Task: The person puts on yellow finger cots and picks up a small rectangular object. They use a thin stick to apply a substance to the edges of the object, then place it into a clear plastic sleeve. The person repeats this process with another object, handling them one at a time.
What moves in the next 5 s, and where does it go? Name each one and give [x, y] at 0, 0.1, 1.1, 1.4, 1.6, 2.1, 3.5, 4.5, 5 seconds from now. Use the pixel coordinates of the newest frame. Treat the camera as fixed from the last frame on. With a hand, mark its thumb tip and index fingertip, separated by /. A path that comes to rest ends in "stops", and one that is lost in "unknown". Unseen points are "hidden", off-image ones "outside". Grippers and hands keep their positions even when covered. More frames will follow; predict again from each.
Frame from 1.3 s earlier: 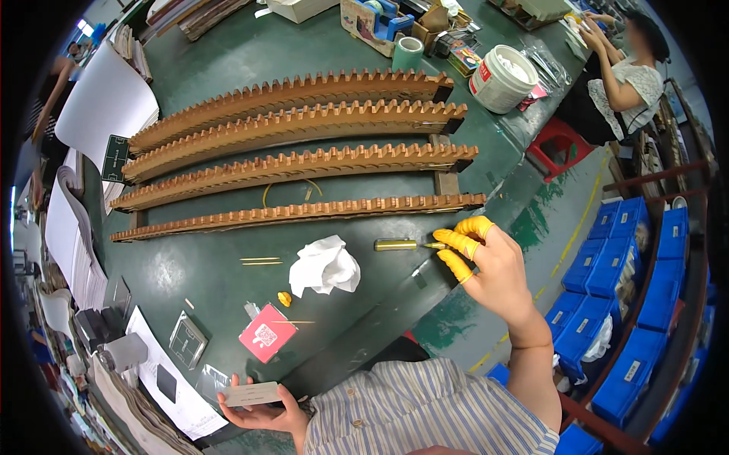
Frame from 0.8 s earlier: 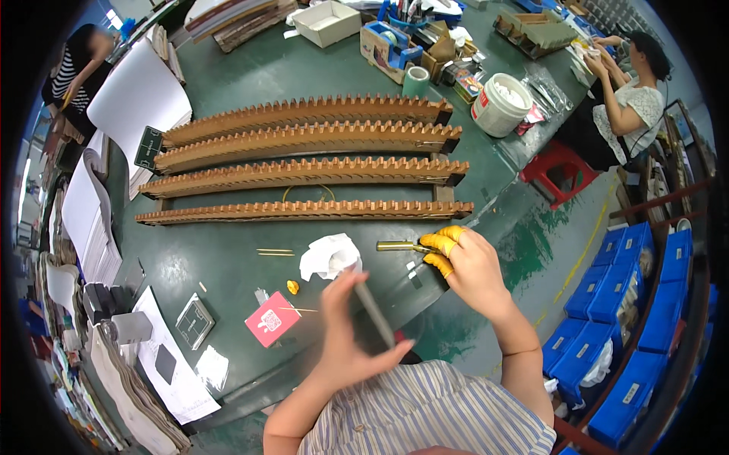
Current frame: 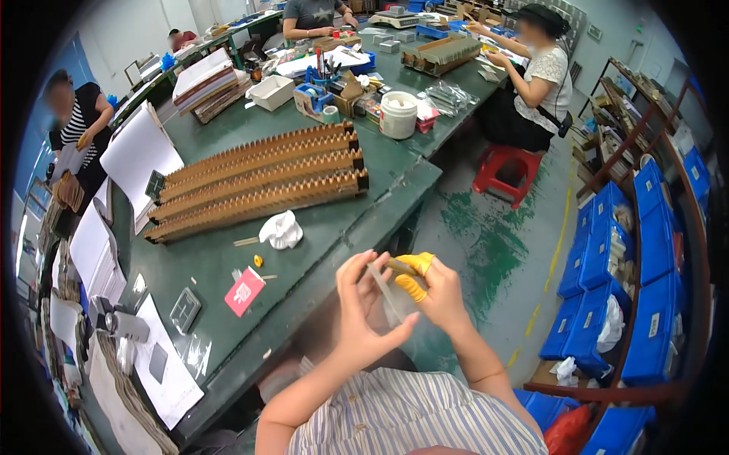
small rectangular plate: [386, 292] [405, 318] [348, 144] [321, 141] [323, 131] [304, 117] stops
yellow metal utility knife: [402, 267] [427, 287] [436, 70] [388, 41] [361, 49] [340, 75] hidden hidden hidden
black pen: hidden hidden hidden hidden hidden hidden [348, 54] [325, 73] [325, 73]
left hand: [415, 316]/[369, 250] [428, 344]/[388, 271] [383, 158]/[320, 132] [351, 146]/[293, 136] [349, 137]/[293, 125] [326, 121]/[283, 112] [327, 123]/[281, 112] [326, 126]/[281, 112] [322, 126]/[279, 114]
right hand: [402, 277]/[408, 259] [413, 291]/[424, 277] [447, 70]/[428, 74] [391, 40]/[387, 42] [361, 51]/[363, 48] [349, 76]/[345, 70] [362, 54]/[360, 50] [334, 83]/[326, 74] [326, 68]/[322, 61]

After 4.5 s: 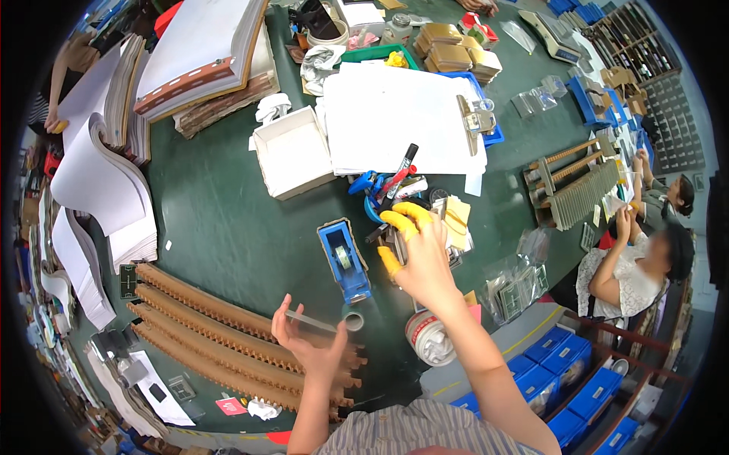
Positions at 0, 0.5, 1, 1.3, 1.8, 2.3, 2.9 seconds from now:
small rectangular plate: [311, 322] [307, 322] [309, 322] [309, 322] [311, 322] [304, 343] [447, 420]
red pen: [390, 184] [395, 199] [429, 207] [401, 203] [391, 196] stops
right hand: [392, 247]/[390, 220] [397, 207]/[399, 189] [442, 219]/[453, 204] [413, 217]/[419, 201] [396, 214]/[403, 186] [427, 369]/[434, 361] [485, 397]/[489, 389]

